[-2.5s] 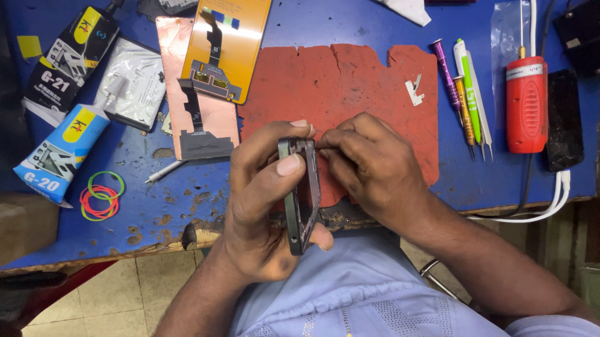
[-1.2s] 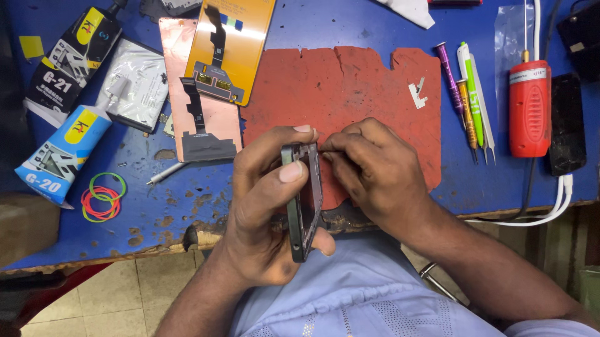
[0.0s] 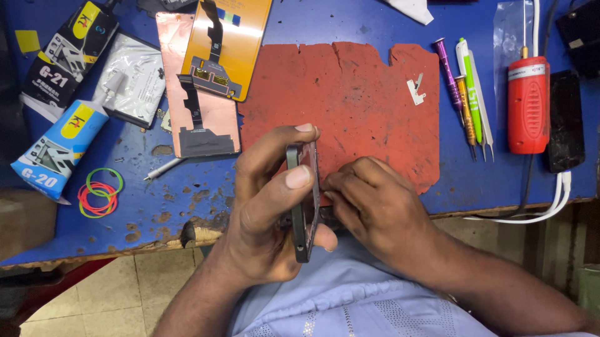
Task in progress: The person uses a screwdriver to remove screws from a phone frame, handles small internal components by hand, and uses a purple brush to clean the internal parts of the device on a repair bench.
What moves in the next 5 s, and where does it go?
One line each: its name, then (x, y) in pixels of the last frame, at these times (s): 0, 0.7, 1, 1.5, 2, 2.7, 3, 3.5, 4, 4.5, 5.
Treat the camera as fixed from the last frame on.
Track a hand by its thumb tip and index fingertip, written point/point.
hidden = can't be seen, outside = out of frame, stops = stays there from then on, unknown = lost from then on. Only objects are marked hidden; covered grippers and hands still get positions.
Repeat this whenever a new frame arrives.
dark phone frame: (303, 200) (319, 223) (318, 180) (309, 188) (311, 196) (304, 194) (303, 191) (308, 195) (310, 202) stops
small metal blade: hidden hidden (358, 128) (321, 138) (318, 146) (319, 137) (319, 138) (321, 137) (318, 144) (320, 139) (318, 148)
left hand: (339, 244)/(302, 177) (356, 276)/(341, 314) (340, 243)/(332, 269) (334, 236)/(332, 273) (325, 234)/(337, 271) (324, 238)/(322, 267) (330, 241)/(321, 269) (326, 240)/(331, 272) (322, 243)/(342, 282) (331, 269)/(341, 282) (330, 273)/(339, 285)
right hand: (333, 200)/(329, 182) (342, 191)/(340, 181) (375, 133)/(372, 119) (331, 141)/(328, 130) (328, 151)/(327, 141) (331, 141)/(326, 130) (329, 142)/(325, 132) (332, 143)/(329, 131) (330, 146)/(327, 135) (331, 143)/(328, 132) (330, 151)/(326, 141)

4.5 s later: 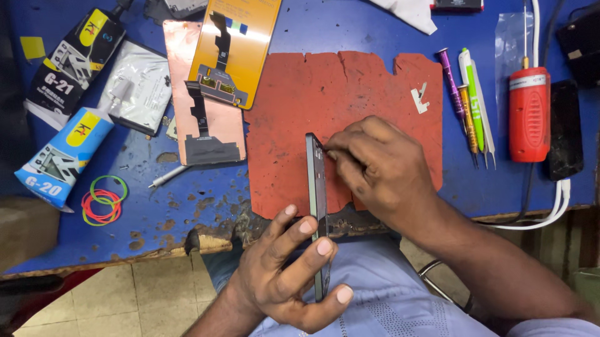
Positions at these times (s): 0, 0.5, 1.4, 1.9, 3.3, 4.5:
dark phone frame: (318, 212) (316, 215) (316, 214) (318, 217) (319, 215) (311, 167)
small metal blade: (325, 151) (323, 160) (324, 157) (326, 166) hidden (318, 138)
left hand: (338, 280)/(349, 294) (336, 284)/(347, 296) (337, 284)/(346, 294) (341, 287)/(349, 294) (342, 276)/(351, 288) (330, 232)/(334, 236)
right hand: (336, 155)/(334, 144) (335, 162)/(332, 153) (334, 161)/(333, 150) (334, 164)/(333, 154) (337, 183)/(337, 172) (329, 140)/(327, 129)

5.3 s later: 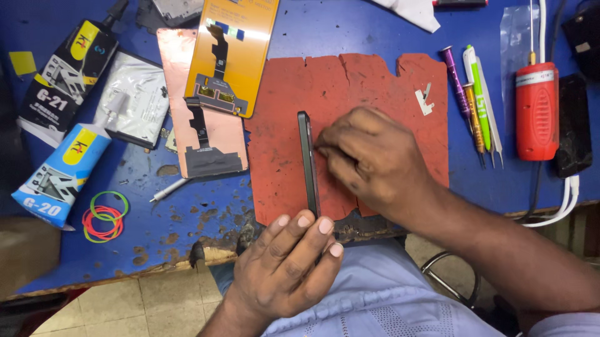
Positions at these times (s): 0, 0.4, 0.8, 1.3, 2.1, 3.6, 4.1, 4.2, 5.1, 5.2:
dark phone frame: (309, 176) (309, 175) (309, 175) (307, 176) (308, 170) (300, 152) stops
small metal blade: (316, 148) (317, 155) (317, 160) (315, 152) hidden hidden hidden (343, 172) (311, 109) (312, 111)
left hand: (329, 239)/(334, 247) (330, 241)/(333, 248) (331, 242)/(334, 249) (327, 240)/(330, 248) (322, 246)/(323, 245) (326, 232)/(323, 211) (326, 233)/(322, 213) (329, 233)/(323, 214) (331, 231)/(322, 222) (331, 231)/(322, 222)
right hand: (326, 151)/(324, 138) (329, 157)/(327, 144) (328, 162)/(325, 149) (326, 158)/(325, 148) (336, 216)/(329, 202) (333, 228)/(332, 212) (350, 203)/(346, 192) (354, 174)/(350, 164) (322, 113)/(320, 102) (323, 115)/(319, 104)

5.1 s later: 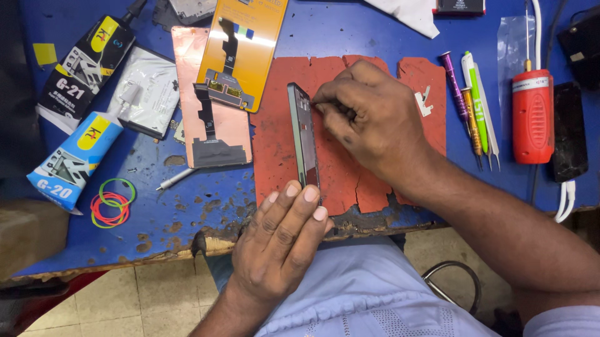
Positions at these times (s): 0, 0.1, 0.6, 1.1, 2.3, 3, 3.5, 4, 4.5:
dark phone frame: (304, 145) (304, 145) (304, 143) (303, 141) (345, 268) (382, 119) (371, 103) (384, 85) (372, 327)
small metal blade: (312, 104) (313, 106) (315, 120) hidden hidden hidden hidden hidden hidden
left hand: (329, 222)/(320, 211) (329, 222)/(320, 211) (328, 220)/(321, 209) (327, 221)/(321, 208) outside/(230, 256) outside outside unknown
right hand: (323, 108)/(321, 97) (324, 110)/(321, 99) (325, 122)/(322, 111) (330, 179)/(328, 165) (384, 272)/(357, 176) (372, 97)/(370, 121) (361, 84)/(355, 107) (381, 68)/(368, 62) outside/(262, 246)

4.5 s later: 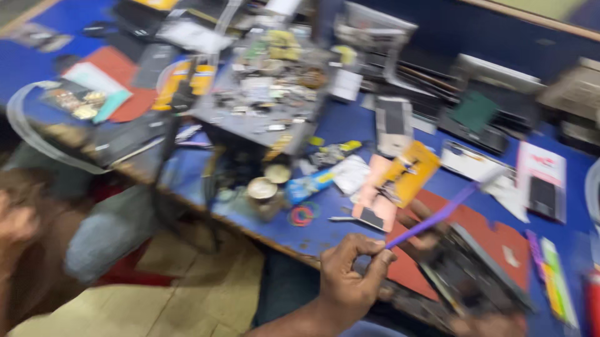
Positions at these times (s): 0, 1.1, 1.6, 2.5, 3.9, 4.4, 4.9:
dark phone frame: (473, 276) (403, 208) (383, 194) (389, 193) (409, 202) (398, 201) (424, 232)
purple toothbrush: (436, 217) (408, 232) (426, 259) (456, 246) (461, 227) (487, 239) (487, 230)
left hand: (382, 250)/(372, 248) (353, 174)/(398, 156) (345, 159)/(382, 144) (344, 151)/(380, 137) (416, 190)/(409, 152) (398, 183)/(390, 144) (433, 217)/(432, 180)
right hand: (432, 279)/(423, 221) (409, 258)/(410, 244) (416, 275)/(418, 263) (445, 280)/(444, 261) (450, 253)/(456, 232) (472, 276)/(475, 273) (486, 257)/(494, 247)

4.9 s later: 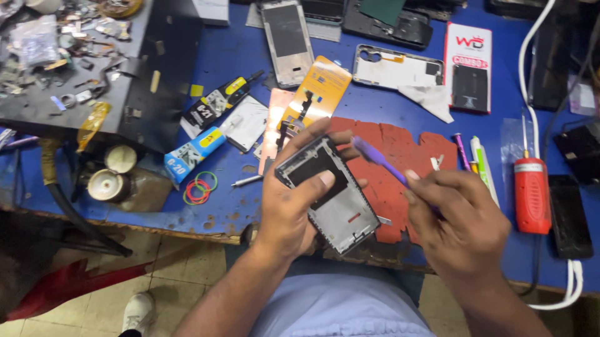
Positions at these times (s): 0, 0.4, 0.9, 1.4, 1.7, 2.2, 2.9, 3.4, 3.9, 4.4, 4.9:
dark phone frame: (328, 194) (324, 207) (341, 232) (343, 241) (331, 236) (306, 204) (266, 223) (234, 235) (240, 237) (247, 246) (240, 240)
small metal blade: (384, 221) (384, 221) (384, 221) (384, 221) (384, 221) (390, 214) (429, 102) hidden hidden hidden hidden
purple toothbrush: (394, 171) (406, 154) (382, 201) (353, 187) (430, 160) (452, 168) stops
red and white WD combo box: (469, 67) (469, 67) (469, 67) (469, 67) (469, 67) (469, 67) (469, 67) (469, 67) (471, 67) (492, 44) (381, 198)
left hand: (330, 175)/(325, 121) (329, 189)/(333, 139) (353, 216)/(371, 164) (363, 224)/(382, 189) (332, 203)/(358, 169) (250, 170)/(304, 148) (186, 203)/(246, 163) (153, 224)/(211, 190) (180, 209)/(221, 186) (168, 228)/(228, 194) (142, 250)/(202, 191)
right hand: (411, 190)/(415, 179) (420, 167)/(424, 155) (405, 208)/(399, 194) (383, 196)/(380, 182) (440, 167)/(444, 160) (390, 233)/(389, 220) (424, 112)/(419, 96) (481, 40)/(501, 38) (482, 50)/(521, 7) (487, 38)/outside (364, 243)/(352, 190)

